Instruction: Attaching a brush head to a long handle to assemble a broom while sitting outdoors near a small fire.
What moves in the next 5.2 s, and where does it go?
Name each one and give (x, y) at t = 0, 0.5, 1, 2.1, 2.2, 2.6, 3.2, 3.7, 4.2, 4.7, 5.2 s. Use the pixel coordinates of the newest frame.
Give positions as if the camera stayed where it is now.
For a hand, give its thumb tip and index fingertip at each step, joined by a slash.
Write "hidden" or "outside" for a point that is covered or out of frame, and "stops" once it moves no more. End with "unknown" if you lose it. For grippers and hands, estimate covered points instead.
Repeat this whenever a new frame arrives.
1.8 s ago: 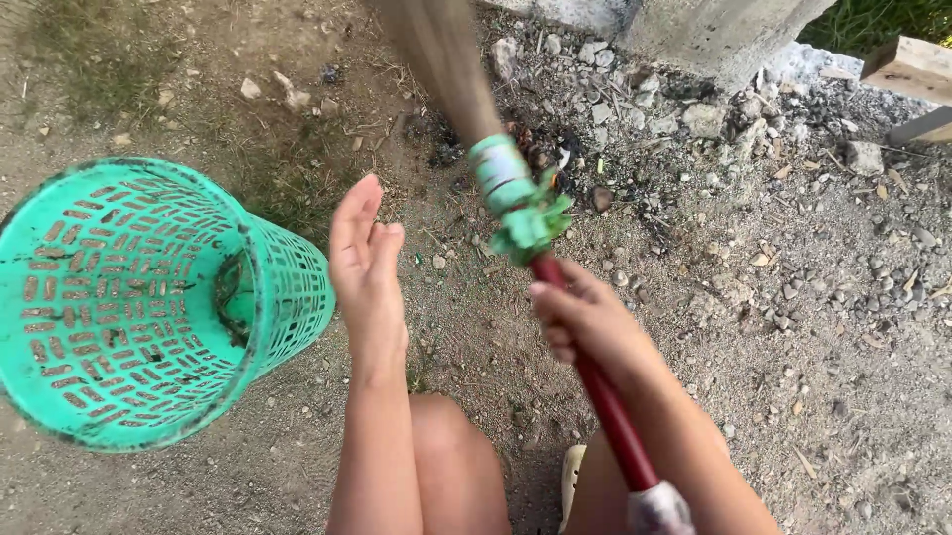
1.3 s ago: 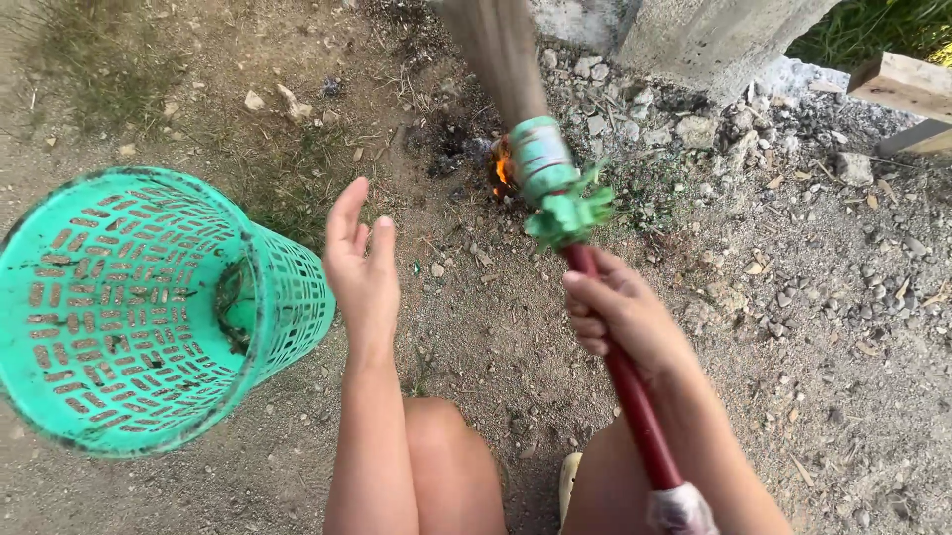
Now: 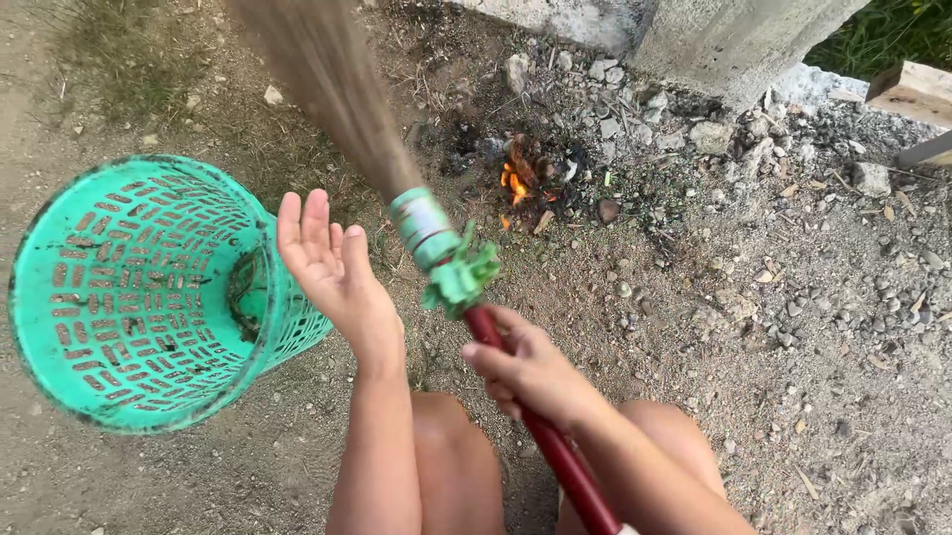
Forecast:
stick broom with red handle and green binding: (427, 233) (382, 258) (438, 225) (403, 252) (404, 251) (394, 257) (403, 245) (435, 221) (419, 230) (405, 240) (471, 190)
left hand: (358, 231)/(292, 196) (340, 238)/(285, 205) (352, 239)/(294, 206) (342, 247)/(281, 214) stops
right hand: (467, 352)/(465, 314) (425, 379)/(430, 335) (470, 346)/(471, 307) (440, 368)/(448, 327) (442, 367)/(449, 327) (433, 373)/(440, 333) (442, 365)/(447, 324) (469, 345)/(471, 303) (457, 351)/(460, 311) (443, 359)/(446, 321) (506, 321)/(502, 285)

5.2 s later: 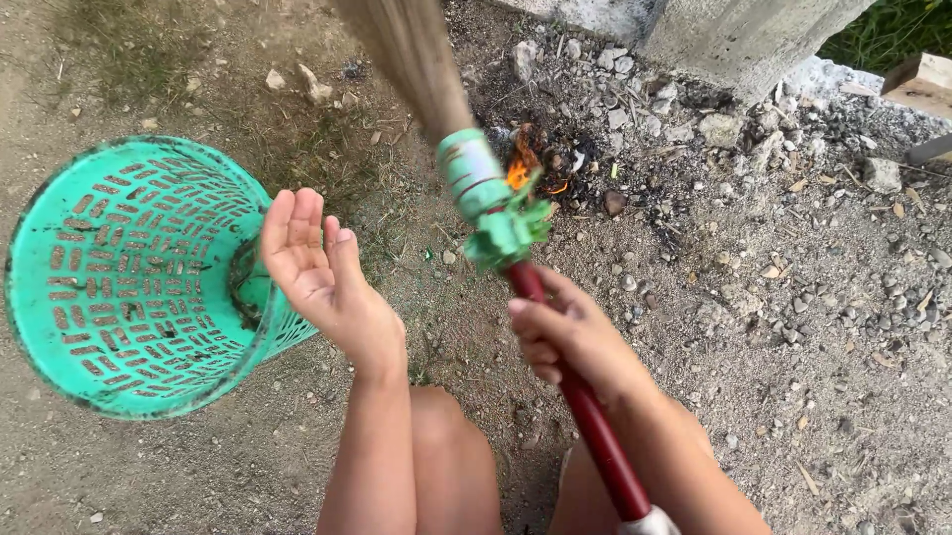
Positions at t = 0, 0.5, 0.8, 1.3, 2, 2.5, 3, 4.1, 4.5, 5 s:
stick broom with red handle and green binding: (476, 177) (529, 166) (371, 266) (639, 124) (394, 251) (537, 160) (386, 250) (396, 238) (527, 158) (533, 170)
left hand: (342, 233)/(280, 201) (359, 234)/(302, 203) (329, 236)/(269, 207) (360, 224)/(305, 194) (350, 227)/(297, 196) (359, 226)/(311, 195) (345, 227)/(295, 195) (339, 232)/(288, 200) (347, 227)/(294, 194) (359, 225)/(306, 192)
right hand: (512, 313)/(506, 275) (559, 313)/(556, 274) (428, 379)/(427, 337) (653, 265)/(639, 220) (451, 366)/(444, 329) (563, 294)/(556, 256) (436, 370)/(435, 330) (450, 355)/(446, 314) (560, 287)/(553, 258) (561, 303)/(556, 265)

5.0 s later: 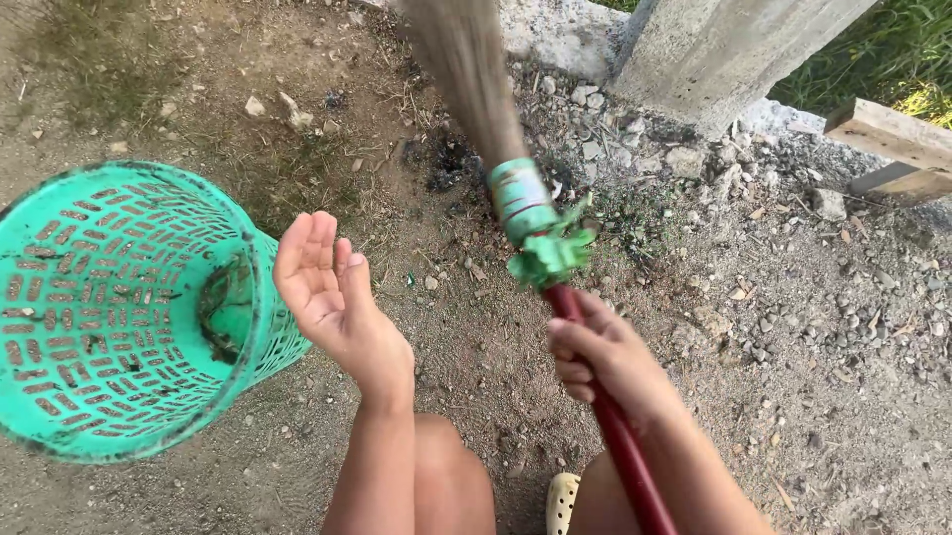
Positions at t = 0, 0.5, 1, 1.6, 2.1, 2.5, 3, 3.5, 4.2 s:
stick broom with red handle and green binding: (522, 204) (402, 282) (519, 194) (376, 294) (572, 172) (459, 228) (378, 295) (392, 281) (392, 283)
left hand: (354, 256)/(301, 223) (335, 259)/(280, 227) (340, 262)/(287, 229) (335, 261)/(284, 229) (339, 264)/(287, 232) (341, 264)/(288, 231) (329, 266)/(276, 234) stops
right hand: (551, 332)/(543, 294) (450, 402)/(446, 362) (556, 329)/(544, 301) (420, 420)/(424, 374) (599, 310)/(580, 272) (497, 355)/(489, 317) (421, 408)/(421, 376) (435, 396)/(434, 358) (433, 400)/(435, 362)

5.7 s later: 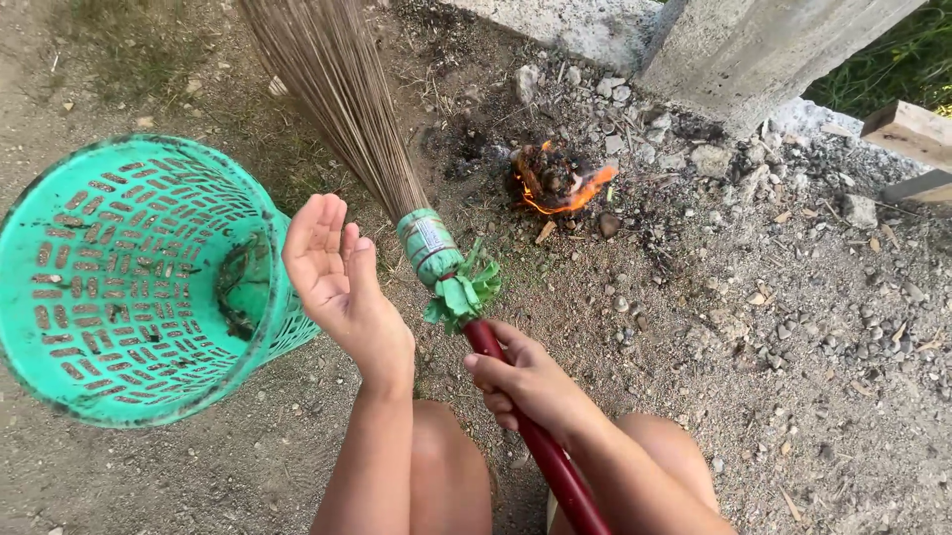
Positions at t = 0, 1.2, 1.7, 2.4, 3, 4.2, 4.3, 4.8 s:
stick broom with red handle and green binding: (430, 248) (428, 266) (411, 280) (416, 274) (419, 266) (447, 240) (497, 208) (582, 182)
left hand: (363, 240)/(316, 205) (358, 239)/(309, 204) (362, 238)/(316, 201) (363, 238)/(318, 203) (366, 241)/(320, 204) (369, 242)/(322, 206) (369, 243)/(321, 208) (387, 241)/(344, 205)
right hand: (469, 361)/(466, 326) (469, 388)/(467, 347) (451, 400)/(452, 364) (456, 394)/(455, 358) (458, 392)/(458, 353) (485, 361)/(482, 328) (525, 333)/(520, 302) (607, 313)/(597, 272)

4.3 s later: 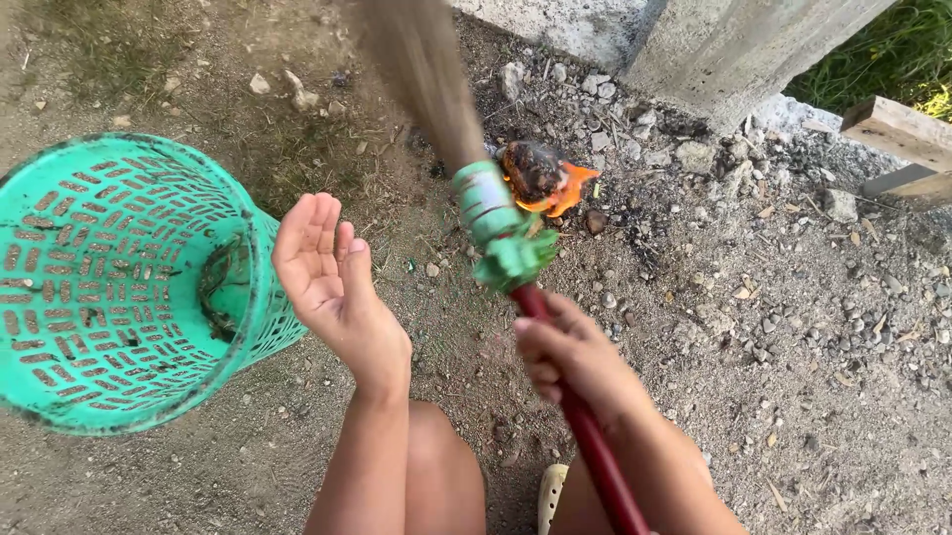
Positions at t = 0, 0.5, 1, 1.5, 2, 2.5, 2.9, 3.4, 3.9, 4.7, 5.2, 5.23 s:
stick broom with red handle and green binding: (488, 205) (574, 178) (381, 294) (398, 272) (390, 272) (378, 286) (385, 282) (464, 215) (579, 173) (390, 273) stops
left hand: (356, 241)/(306, 205) (374, 238)/(329, 202) (356, 238)/(308, 200) (357, 239)/(308, 200) (355, 239)/(306, 200) (350, 237)/(303, 199) (354, 238)/(307, 200) (352, 240)/(302, 203) (357, 240)/(309, 204) (340, 243)/(291, 204) (343, 241)/(301, 203) (343, 241)/(301, 204)
right hand: (517, 332)/(512, 301) (599, 312)/(589, 269) (417, 420)/(419, 376) (434, 397)/(437, 358) (425, 402)/(430, 359) (414, 416)/(423, 367) (415, 408)/(423, 366) (495, 344)/(494, 305) (601, 309)/(594, 264) (428, 400)/(434, 359) stops

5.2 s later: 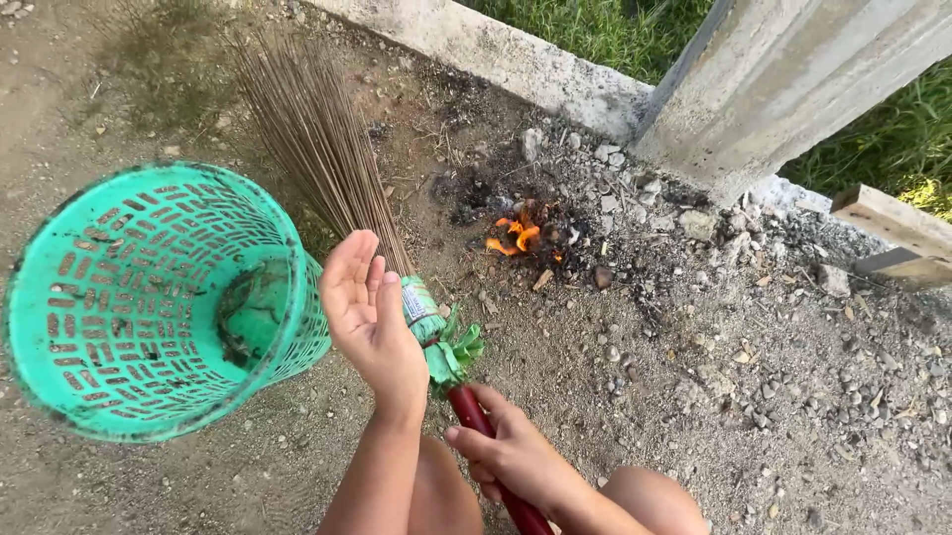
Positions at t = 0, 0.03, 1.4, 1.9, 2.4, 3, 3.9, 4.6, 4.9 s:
right hand: (448, 434)/(451, 395) (447, 434)/(450, 396) (448, 434)/(453, 394) (443, 439)/(446, 398) (440, 441)/(444, 403) (440, 443)/(443, 405) (463, 427)/(465, 383) (454, 435)/(459, 394) (450, 438)/(455, 398)

